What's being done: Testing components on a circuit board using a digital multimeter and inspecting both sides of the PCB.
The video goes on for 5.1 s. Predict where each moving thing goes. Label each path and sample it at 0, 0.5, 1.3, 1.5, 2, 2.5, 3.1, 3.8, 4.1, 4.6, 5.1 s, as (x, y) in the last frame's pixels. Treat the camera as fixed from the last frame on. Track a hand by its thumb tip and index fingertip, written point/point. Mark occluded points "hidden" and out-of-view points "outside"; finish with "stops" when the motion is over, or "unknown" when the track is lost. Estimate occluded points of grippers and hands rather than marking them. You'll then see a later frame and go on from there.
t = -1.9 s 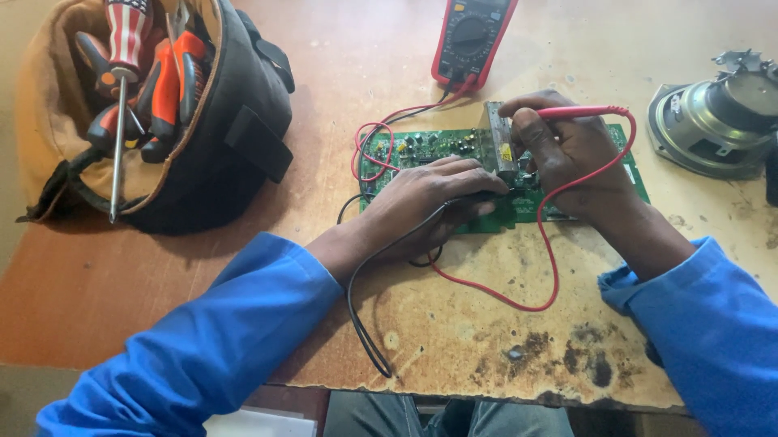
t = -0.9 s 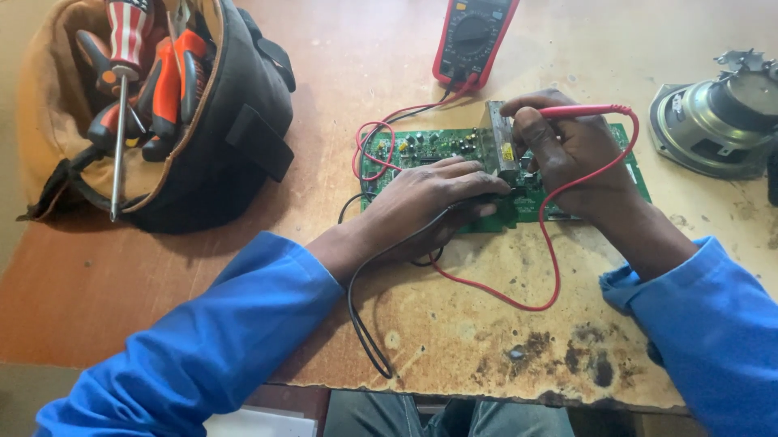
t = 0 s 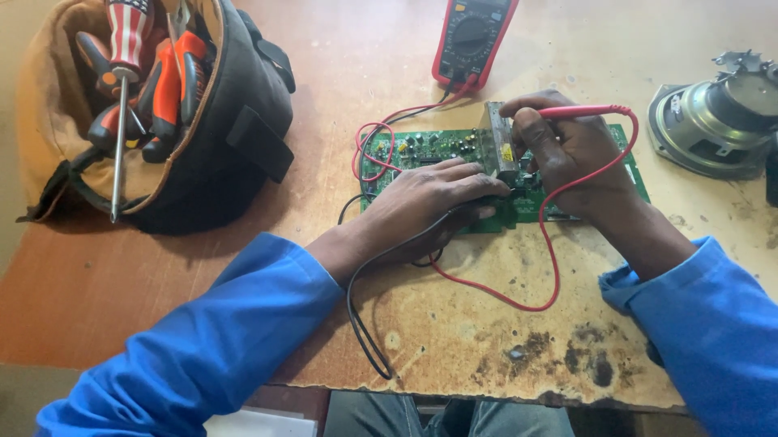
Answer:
black multimeter probe: (477, 203) (475, 203) (402, 120) (408, 124) (400, 118) (401, 123) (409, 126) (409, 125) (412, 127) (415, 133) (416, 140)
left hand: (491, 208)/(509, 193) (493, 210)/(508, 192) (428, 130)/(427, 133) (431, 136)/(423, 140) (420, 128)/(416, 131) (425, 131)/(417, 138) (435, 132)/(429, 139) (431, 132)/(425, 135) (437, 133)/(431, 138) (439, 141)/(435, 141) (435, 149)/(437, 141)

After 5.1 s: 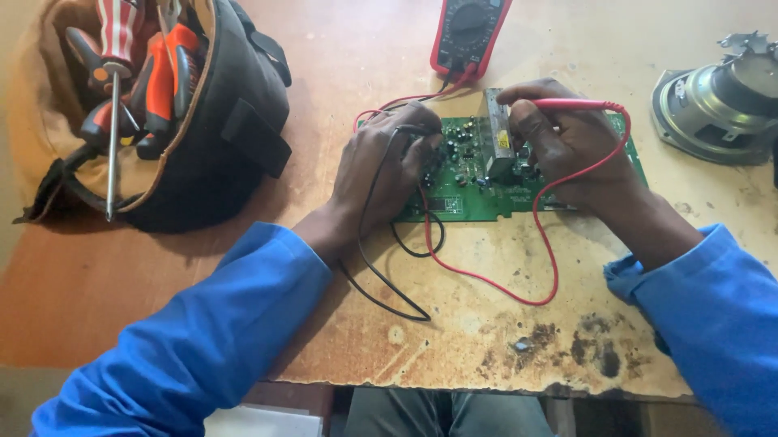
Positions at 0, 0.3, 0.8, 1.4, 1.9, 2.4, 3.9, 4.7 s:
black multimeter probe: (416, 131) (418, 131) (419, 132) (420, 134) (419, 133) (419, 133) (415, 130) (389, 106)
left hand: (436, 140)/(438, 132) (435, 141)/(439, 133) (439, 139)/(440, 136) (439, 142)/(439, 137) (438, 137)/(440, 136) (438, 139)/(440, 137) (436, 137)/(438, 136) (414, 117)/(414, 119)

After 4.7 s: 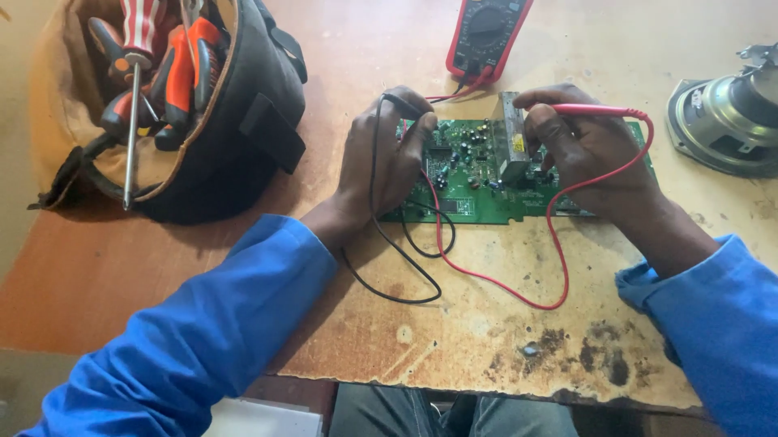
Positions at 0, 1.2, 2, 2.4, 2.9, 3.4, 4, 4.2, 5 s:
red multimeter probe: (586, 109) (602, 95) (608, 91) (608, 91) (605, 92) (612, 86) (629, 79) (642, 97) (624, 136)
black multimeter probe: (405, 106) (414, 114) (414, 114) (415, 115) (416, 116) (416, 115) (417, 116) (416, 116) (427, 129)
green circuit board: (514, 170) (525, 172) stops
left hand: (429, 118)/(429, 119) (442, 125)/(439, 126) (444, 127)/(444, 128) (444, 129)/(444, 131) (445, 127)/(443, 130) (445, 128)/(441, 130) (442, 129)/(439, 130) (442, 129)/(439, 130) (446, 140)/(447, 138)
right hand: (534, 108)/(515, 108) (547, 101)/(529, 111) (549, 98)/(532, 108) (546, 100)/(532, 108) (547, 99)/(531, 109) (553, 95)/(539, 104) (582, 99)/(579, 104) (588, 110)/(594, 104) (588, 137)/(579, 127)

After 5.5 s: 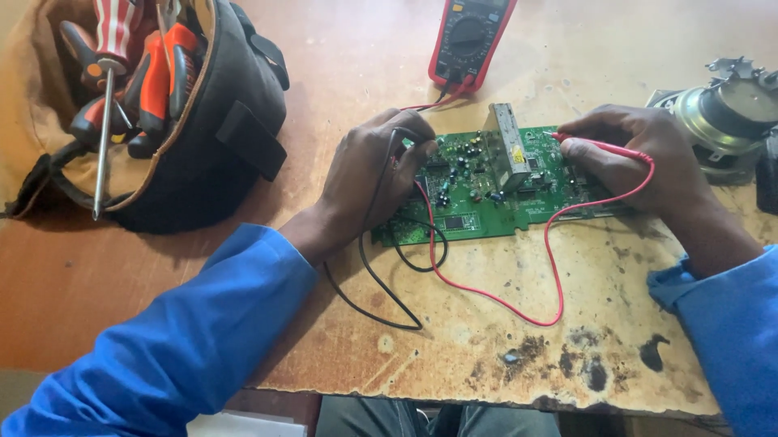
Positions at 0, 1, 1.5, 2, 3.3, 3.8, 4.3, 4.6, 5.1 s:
black multimeter probe: (410, 135) (410, 137) (411, 138) (410, 140) (409, 128) (418, 129) (421, 149) (415, 152) (411, 144)
left hand: (433, 146)/(429, 147) (434, 147)/(434, 147) (435, 148)/(434, 148) (434, 148)/(434, 149) (436, 146)/(425, 147) (439, 149)/(426, 154) (449, 161)/(442, 162) (445, 163)/(437, 165) (432, 158)/(419, 166)

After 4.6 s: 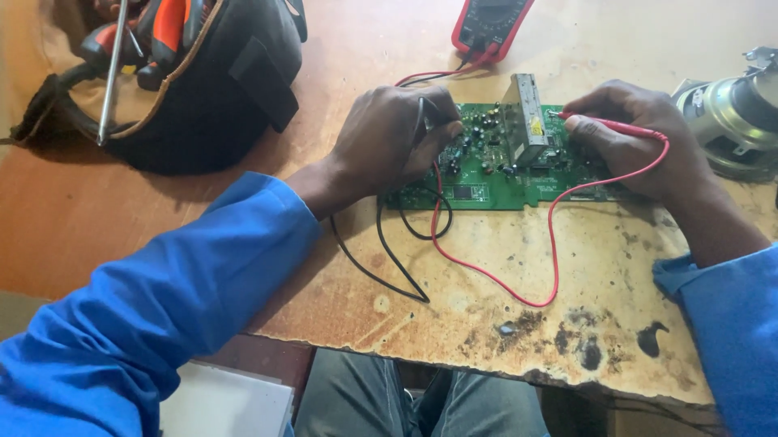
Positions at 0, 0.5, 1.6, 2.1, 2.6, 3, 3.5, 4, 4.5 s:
red multimeter probe: (610, 125) (613, 124) (475, 164) (506, 153) stops
left hand: (459, 129)/(450, 130) (446, 123)/(432, 131) (444, 118)/(427, 125) (437, 133)/(429, 130) (438, 132)/(431, 127) (437, 135)/(434, 127) (441, 135)/(435, 126) stops
right hand: (569, 123)/(565, 116) (571, 124)/(565, 118) (445, 159)/(448, 151) (476, 156)/(474, 143) (471, 152)/(475, 135) (467, 156)/(471, 135) stops

